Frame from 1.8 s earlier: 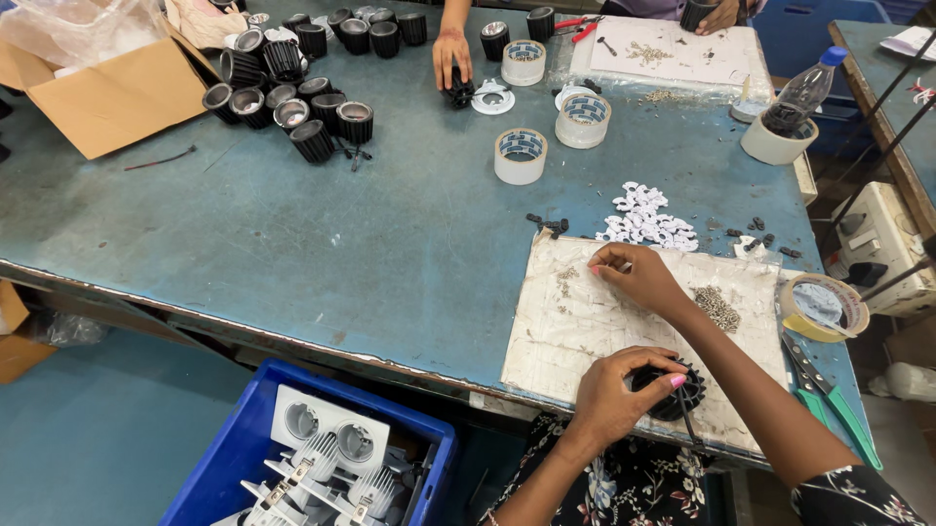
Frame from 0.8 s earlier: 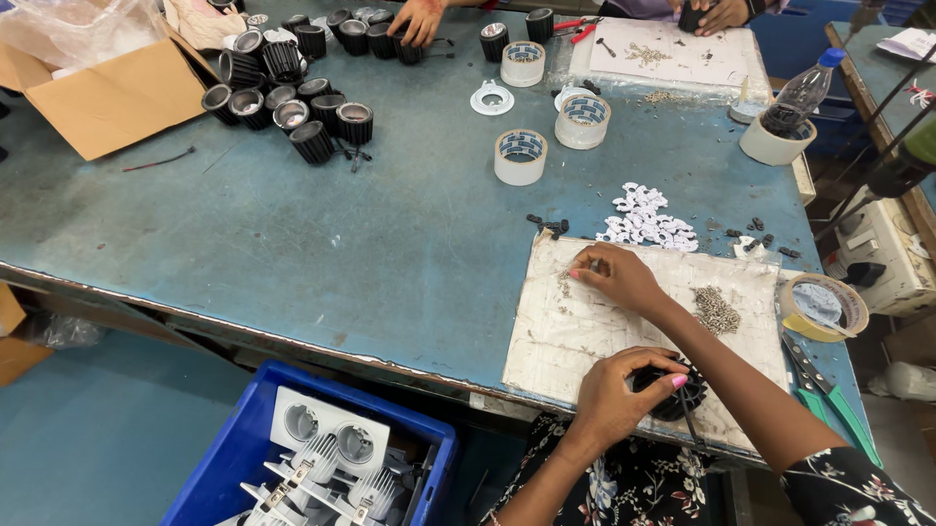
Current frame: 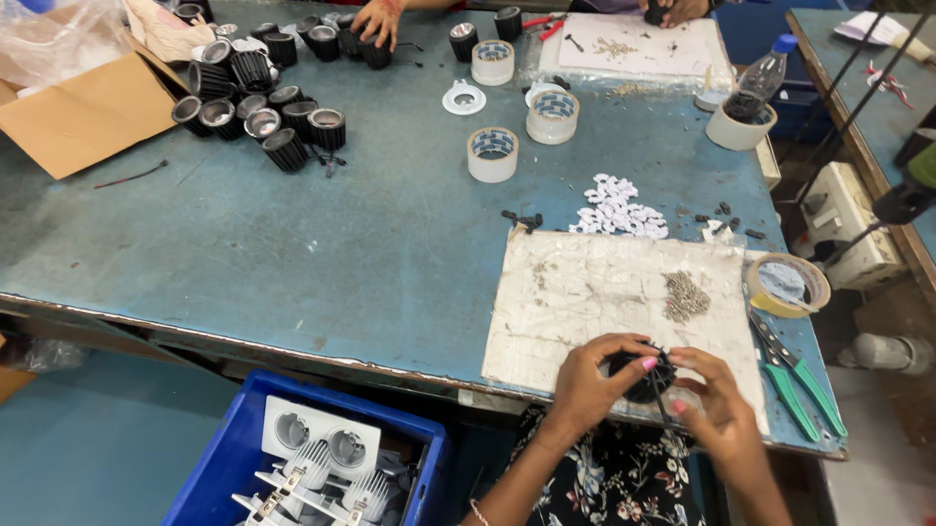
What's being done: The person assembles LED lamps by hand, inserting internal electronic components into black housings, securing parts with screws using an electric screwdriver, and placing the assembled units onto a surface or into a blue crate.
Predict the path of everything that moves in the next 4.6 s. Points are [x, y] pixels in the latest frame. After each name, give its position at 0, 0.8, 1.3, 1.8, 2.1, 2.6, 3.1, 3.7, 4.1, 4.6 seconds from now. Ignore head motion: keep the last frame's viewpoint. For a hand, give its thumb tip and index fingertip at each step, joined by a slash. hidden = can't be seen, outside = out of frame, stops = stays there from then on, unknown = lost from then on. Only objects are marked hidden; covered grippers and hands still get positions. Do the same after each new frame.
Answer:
black finned LED lamp housing with wire: [642, 373] [677, 344] [693, 349] [683, 352] [675, 355] [664, 360] [647, 362] stops
left hand: [651, 363]/[652, 353] [612, 349]/[612, 317] [617, 349]/[626, 340] [621, 349]/[629, 345] [619, 346]/[630, 344] [626, 353]/[635, 338] [631, 354]/[636, 331] [634, 353]/[631, 335] stops
right hand: [674, 399]/[675, 357] [721, 345]/[688, 330] [737, 347]/[694, 327] [726, 348]/[684, 331] [719, 349]/[679, 335] [700, 350]/[667, 341] [686, 353]/[655, 346] [682, 352]/[650, 350] stops

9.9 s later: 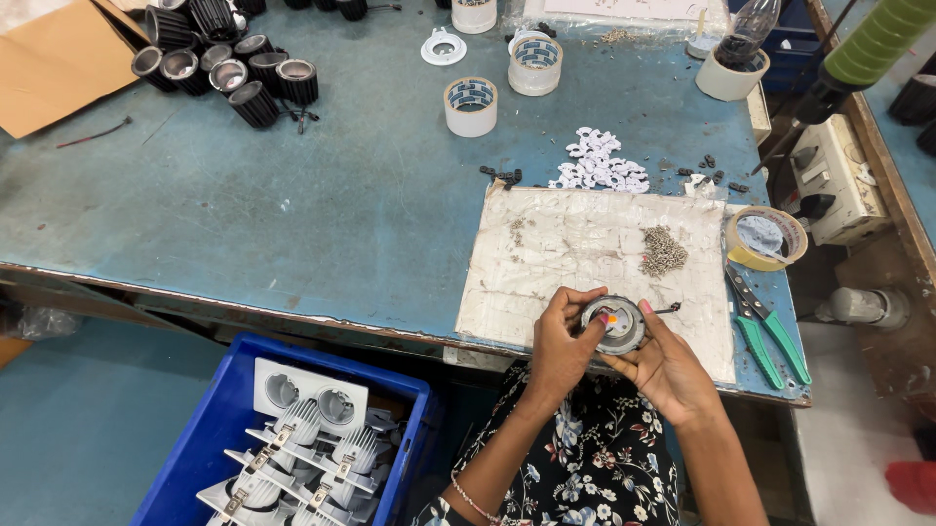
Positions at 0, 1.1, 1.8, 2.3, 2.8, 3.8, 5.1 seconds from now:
left hand: [604, 317]/[597, 303] [580, 298]/[594, 291] [607, 320]/[595, 283] [620, 341]/[619, 300] [612, 320]/[616, 302] [615, 311]/[621, 301] [617, 309]/[624, 299]
right hand: [647, 308]/[618, 311] [659, 305]/[623, 304] [609, 332]/[626, 283] [645, 353]/[644, 287] [651, 338]/[629, 305] [652, 330]/[636, 309] [669, 232]/[668, 226]

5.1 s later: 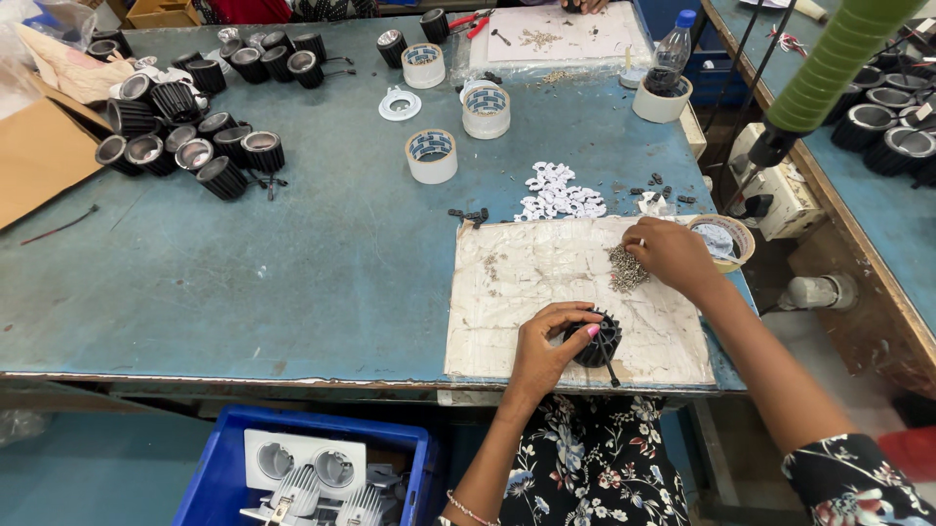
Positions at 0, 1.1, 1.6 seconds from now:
small silver screw: hidden [626, 252] [661, 227]
right hand: [630, 249]/[628, 244] [640, 240]/[634, 246] [674, 231]/[666, 232]

